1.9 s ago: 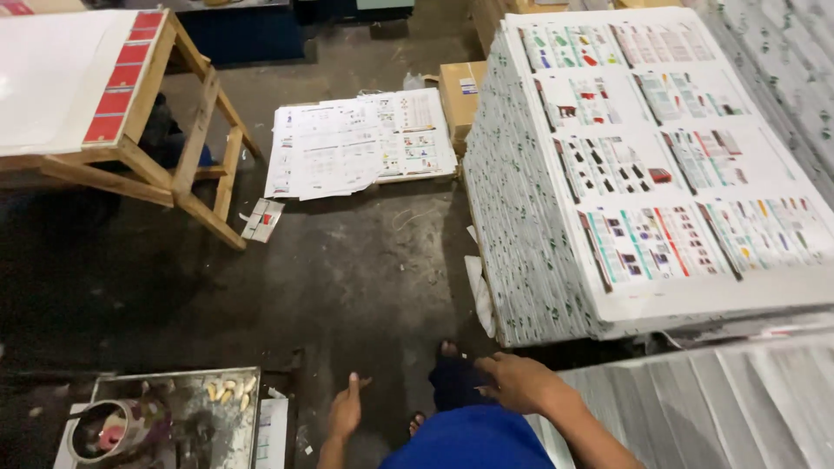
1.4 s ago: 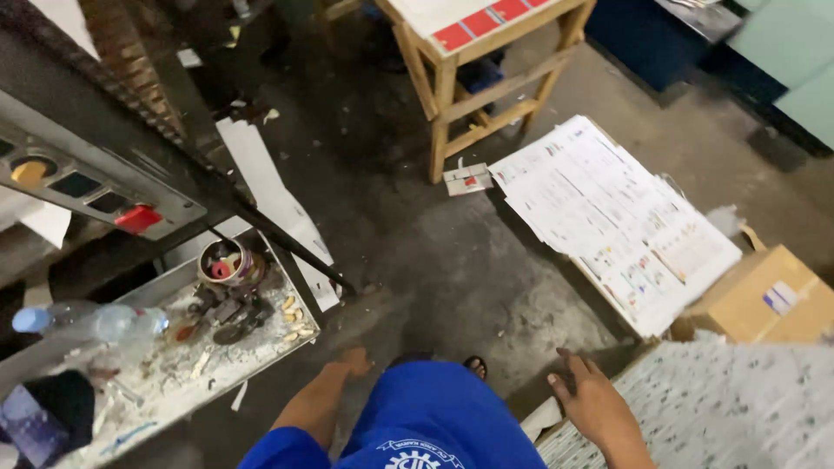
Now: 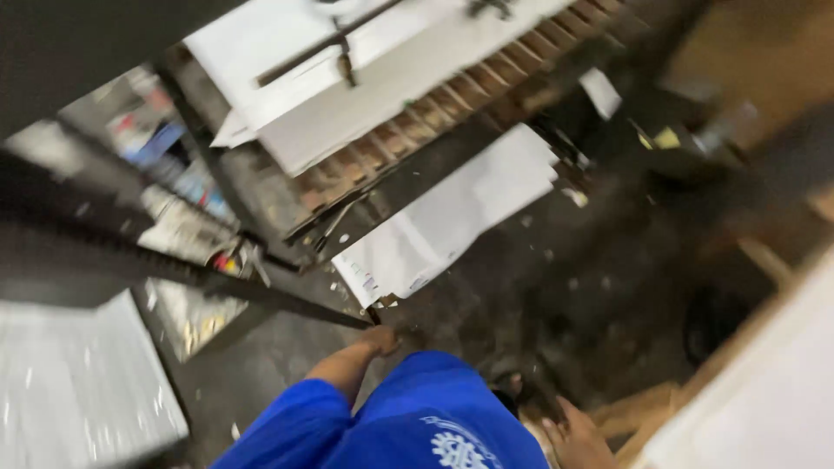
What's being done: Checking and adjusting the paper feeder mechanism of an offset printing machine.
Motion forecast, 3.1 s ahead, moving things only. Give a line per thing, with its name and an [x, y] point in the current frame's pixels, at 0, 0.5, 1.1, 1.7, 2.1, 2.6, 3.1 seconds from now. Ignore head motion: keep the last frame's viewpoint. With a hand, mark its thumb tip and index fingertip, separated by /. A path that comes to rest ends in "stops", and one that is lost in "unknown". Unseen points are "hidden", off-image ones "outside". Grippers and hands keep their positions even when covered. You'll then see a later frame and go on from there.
left hand: [404, 344]/[396, 340] [478, 320]/[475, 321] [554, 221]/[542, 230] [533, 191]/[520, 206] unknown

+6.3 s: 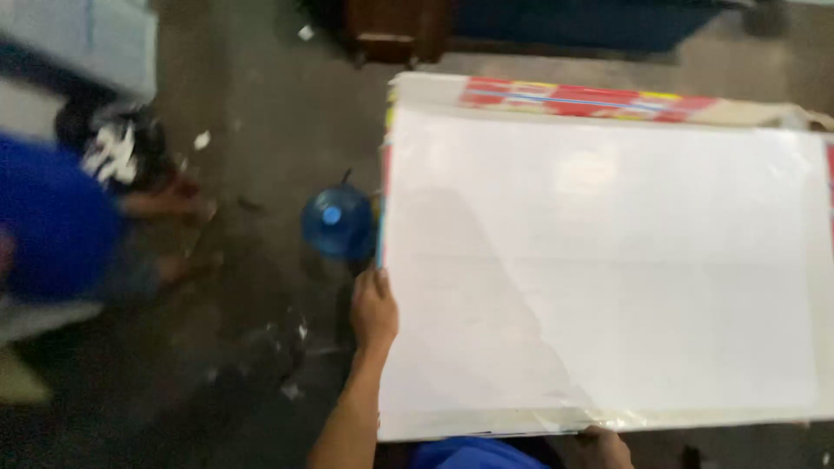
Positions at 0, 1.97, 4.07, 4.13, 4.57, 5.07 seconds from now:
left hand: [382, 272]/[377, 266] outside outside outside outside outside

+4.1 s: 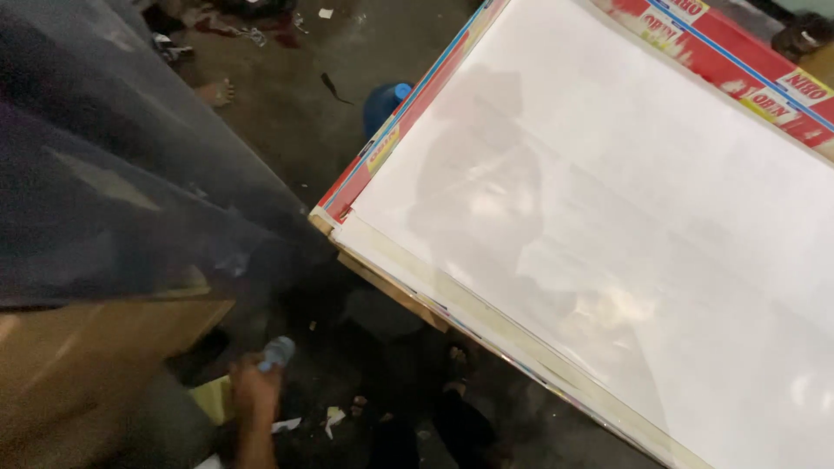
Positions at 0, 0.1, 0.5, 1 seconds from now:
small clear water bottle with blue cap: [275, 354] [291, 370] outside outside
left hand: [273, 363]/[260, 359] [291, 378]/[276, 372] outside outside

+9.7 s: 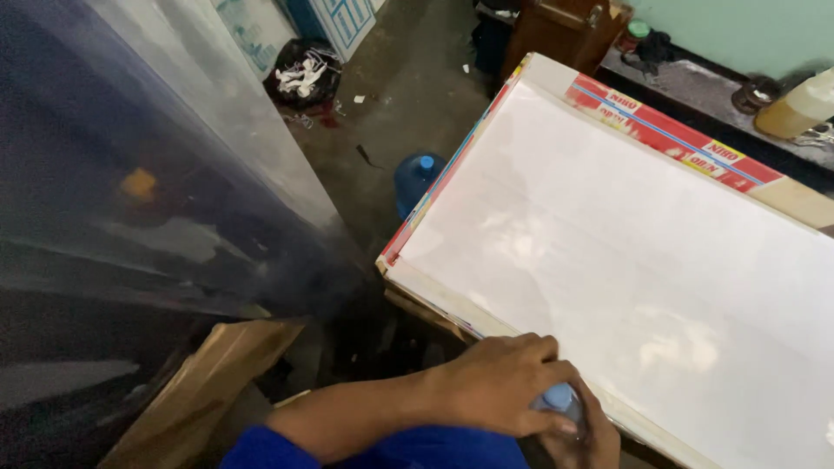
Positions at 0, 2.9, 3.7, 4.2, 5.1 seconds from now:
small clear water bottle with blue cap: [560, 408] [307, 351] stops
stack of large white paper sheets: [625, 274] [625, 274] [674, 292] [674, 290] [695, 306]
left hand: [566, 439]/[581, 386] [360, 372]/[350, 388] [500, 330]/[483, 334] [492, 311]/[479, 318] [476, 303]/[471, 315]

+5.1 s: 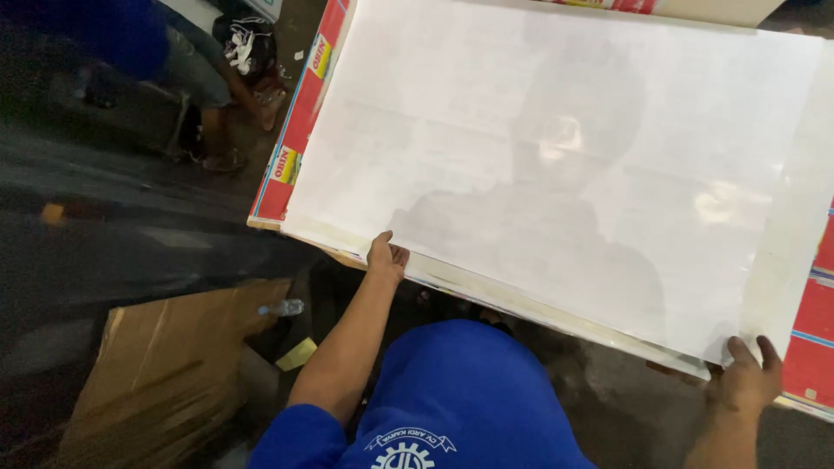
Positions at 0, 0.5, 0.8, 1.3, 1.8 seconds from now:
stack of large white paper sheets: [554, 176] [539, 169] [527, 170] [529, 164] [543, 154]
left hand: [388, 232]/[390, 244] [398, 228]/[400, 234] [396, 220]/[400, 226] [410, 236]/[411, 245] [566, 260]/[573, 274]
right hand: [725, 344]/[756, 336] [711, 360]/[702, 350] [696, 346]/[690, 337] [640, 356]/[668, 356] [566, 437]/[585, 460]

